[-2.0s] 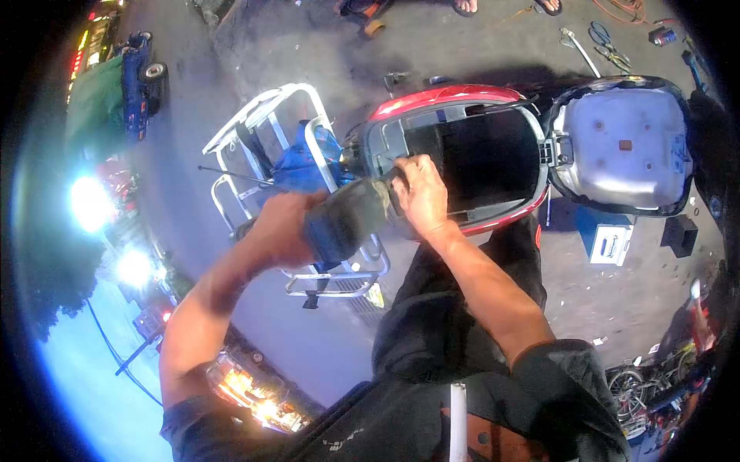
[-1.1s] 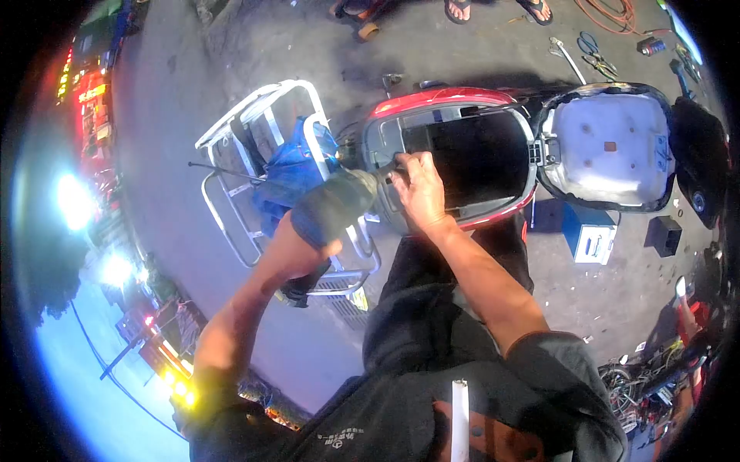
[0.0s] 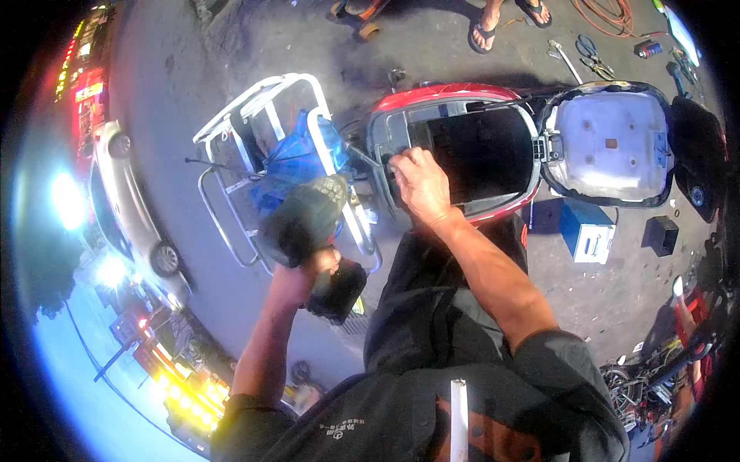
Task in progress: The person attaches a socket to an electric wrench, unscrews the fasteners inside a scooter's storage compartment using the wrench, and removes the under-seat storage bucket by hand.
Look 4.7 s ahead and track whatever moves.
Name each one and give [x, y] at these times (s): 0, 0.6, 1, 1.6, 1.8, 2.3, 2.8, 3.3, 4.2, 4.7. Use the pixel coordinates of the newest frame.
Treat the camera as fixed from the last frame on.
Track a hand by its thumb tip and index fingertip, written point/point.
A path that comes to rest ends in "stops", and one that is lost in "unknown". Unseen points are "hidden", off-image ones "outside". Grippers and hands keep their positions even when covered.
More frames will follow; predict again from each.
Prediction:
cordless electric wrench: [306, 225] [314, 248] [351, 310] [411, 360] [411, 349] [412, 292] [421, 261] stops
long metal socket: hidden hidden hidden [370, 249] [370, 249] [370, 249] [370, 249] [370, 249] [378, 340] [371, 324]
left hand: [334, 254]/[330, 240] [335, 269]/[332, 247] [358, 330]/[353, 310] [405, 372]/[401, 364] [404, 365]/[401, 357] [398, 298]/[393, 295] [410, 269]/[403, 266] [376, 271]/[368, 266] [390, 343]/[390, 341] [392, 322]/[390, 319]
right hand: [400, 171]/[397, 161] [395, 165]/[401, 156] [397, 165]/[393, 162] [383, 174]/[388, 164] [394, 169]/[389, 154] [415, 129]/[406, 108] [377, 162]/[372, 145] [393, 161]/[390, 145] [384, 154]/[401, 143] [394, 172]/[391, 164]

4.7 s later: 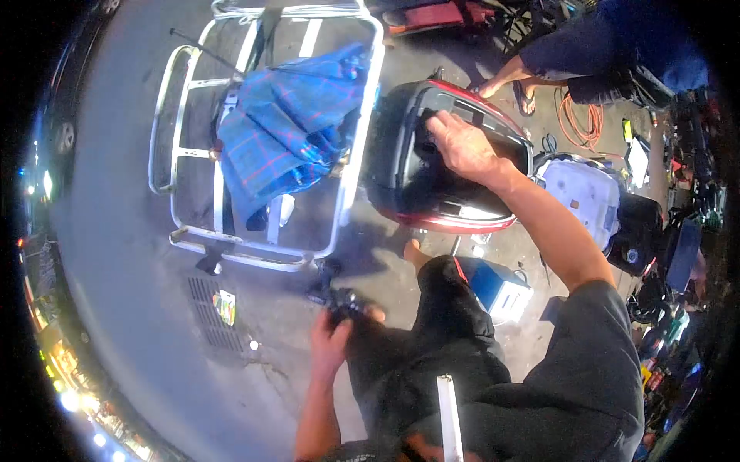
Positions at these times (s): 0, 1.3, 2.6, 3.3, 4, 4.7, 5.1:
long metal socket: [334, 314] [471, 112] hidden hidden [449, 118] [419, 134] [413, 131]
left hand: [349, 321]/[346, 317] [459, 123]/[458, 110] [476, 129]/[462, 119] [475, 121]/[473, 110] [409, 119]/[408, 123] [384, 152]/[389, 146] [382, 152]/[384, 146]
right hand: [437, 139]/[437, 130] [447, 135]/[463, 122] [447, 141]/[453, 131] [448, 139]/[450, 131] [444, 143]/[442, 133] [444, 137]/[444, 131] [443, 140]/[448, 132]

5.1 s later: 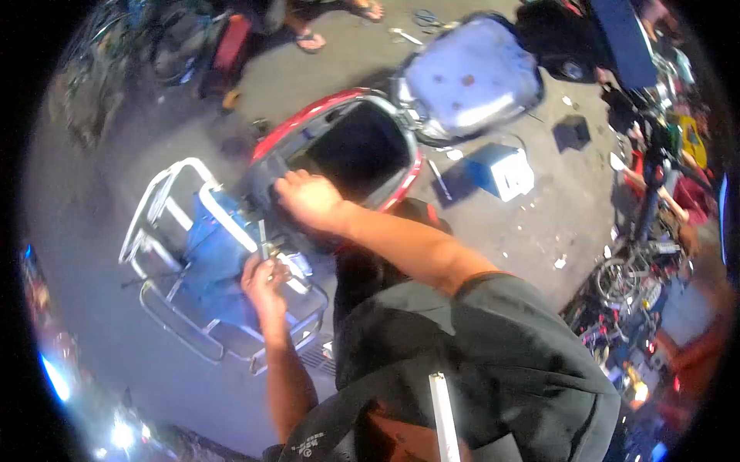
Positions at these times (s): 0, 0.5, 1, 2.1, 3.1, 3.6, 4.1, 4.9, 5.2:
long metal socket: [262, 240] [261, 242] [262, 242] [452, 185] hidden hidden hidden hidden hidden
black under-seat storage bucket: [345, 156] [345, 156] [345, 156] [345, 156] [345, 164] [344, 163] [349, 159] [373, 140] [407, 74]
black scooter seat with pale underside: [468, 80] [468, 80] [468, 80] [468, 80] [466, 79] [481, 72] [506, 55] hidden hidden
left hand: [268, 262]/[268, 251] [268, 262]/[265, 254] [268, 262]/[266, 252] [407, 262]/[397, 249] [306, 226]/[269, 226] [316, 208]/[275, 218] [283, 217]/[273, 224] [224, 379]/[195, 350] [243, 310]/[218, 265]
right hand: [290, 203]/[288, 191] [284, 207]/[281, 197] [286, 203]/[284, 195] [442, 194]/[443, 192] [506, 111]/[490, 104] [502, 126]/[506, 111] [533, 131]/[544, 108] unknown

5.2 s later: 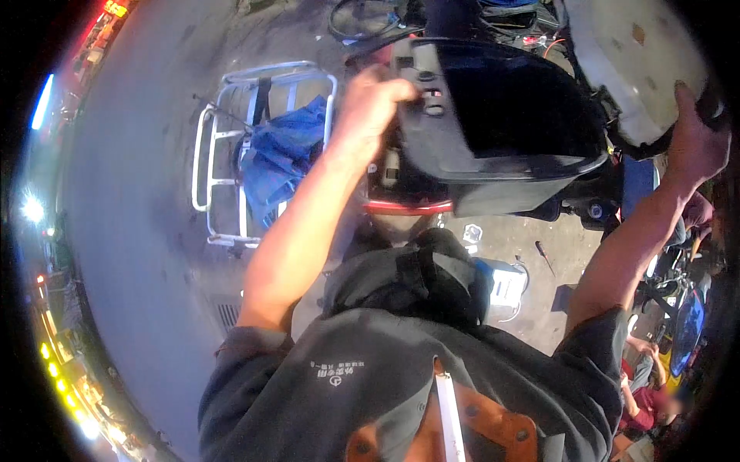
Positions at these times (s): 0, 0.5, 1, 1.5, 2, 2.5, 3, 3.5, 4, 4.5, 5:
black under-seat storage bucket: [499, 118] [518, 202] [506, 225] [510, 215] [528, 214] [531, 203] [519, 202] [507, 198] [512, 199] [504, 175] [504, 175]
black scooter seat with pale underside: [642, 64] [605, 85] [580, 142] [572, 147] [575, 149] [588, 190] [570, 211] [547, 236] [547, 245] [552, 255] [553, 255]
black cable with red wire: hidden [465, 118] [465, 118] [465, 118] [465, 118] [465, 118] [465, 118] [465, 118] [465, 118] [431, 150] [440, 157]
left hand: [413, 90]/[411, 79] [451, 216]/[453, 216] [452, 231]/[457, 233] [482, 225]/[480, 232] [477, 213]/[473, 214] [461, 195]/[458, 189] [499, 190]/[493, 173] [503, 215]/[502, 201] [491, 230]/[495, 216] [431, 147]/[435, 147] [432, 162]/[437, 162]

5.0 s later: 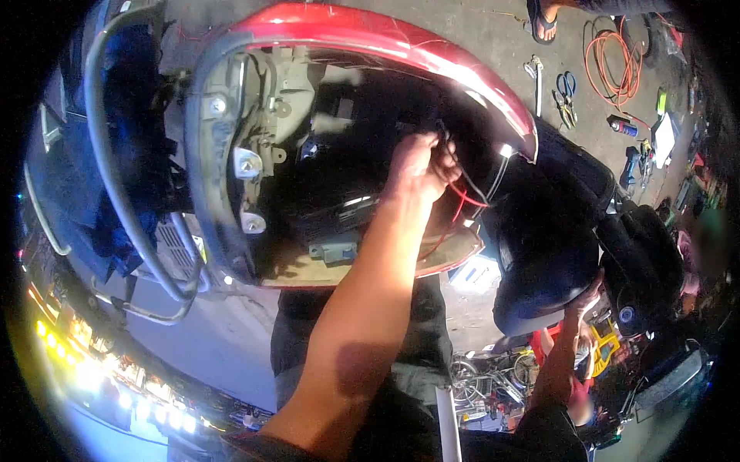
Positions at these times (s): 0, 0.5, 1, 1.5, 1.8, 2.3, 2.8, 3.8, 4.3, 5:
black scooter seat with pale underside: [549, 271] [541, 277] [552, 262] [553, 258] [552, 257] [562, 261] [555, 275] [576, 257] [607, 259] [605, 243]
black cable with red wire: [462, 185] [422, 203] [408, 207] [396, 206] [393, 206] [454, 160] stops
left hand: [433, 130]/[443, 135] [406, 139]/[415, 150] [399, 134]/[402, 143] [386, 135]/[403, 144] [383, 135]/[399, 142] [381, 136]/[380, 139] [315, 274]/[315, 256] [573, 260]/[551, 187] [641, 248]/[662, 201] [487, 341]/[507, 322]
right hand: [601, 273]/[597, 265] [593, 283]/[586, 270] [608, 249]/[611, 235] [616, 231]/[620, 221] [617, 230]/[621, 221] [629, 252]/[637, 243] [562, 303]/[572, 308] [592, 311]/[582, 287] [573, 323]/[569, 296] [562, 331]/[537, 302]

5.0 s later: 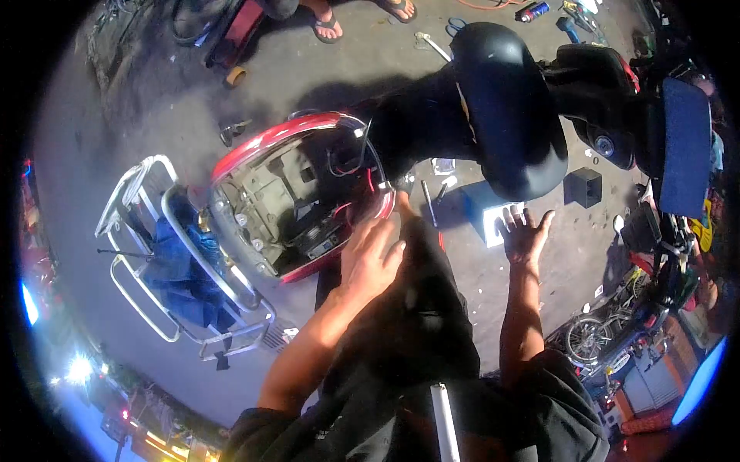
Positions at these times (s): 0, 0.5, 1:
left hand: [398, 242]/[394, 220] [334, 275]/[322, 256] [272, 312]/[258, 294]
right hand: [554, 212]/[523, 206] [494, 233]/[478, 230] [454, 301]/[451, 296]

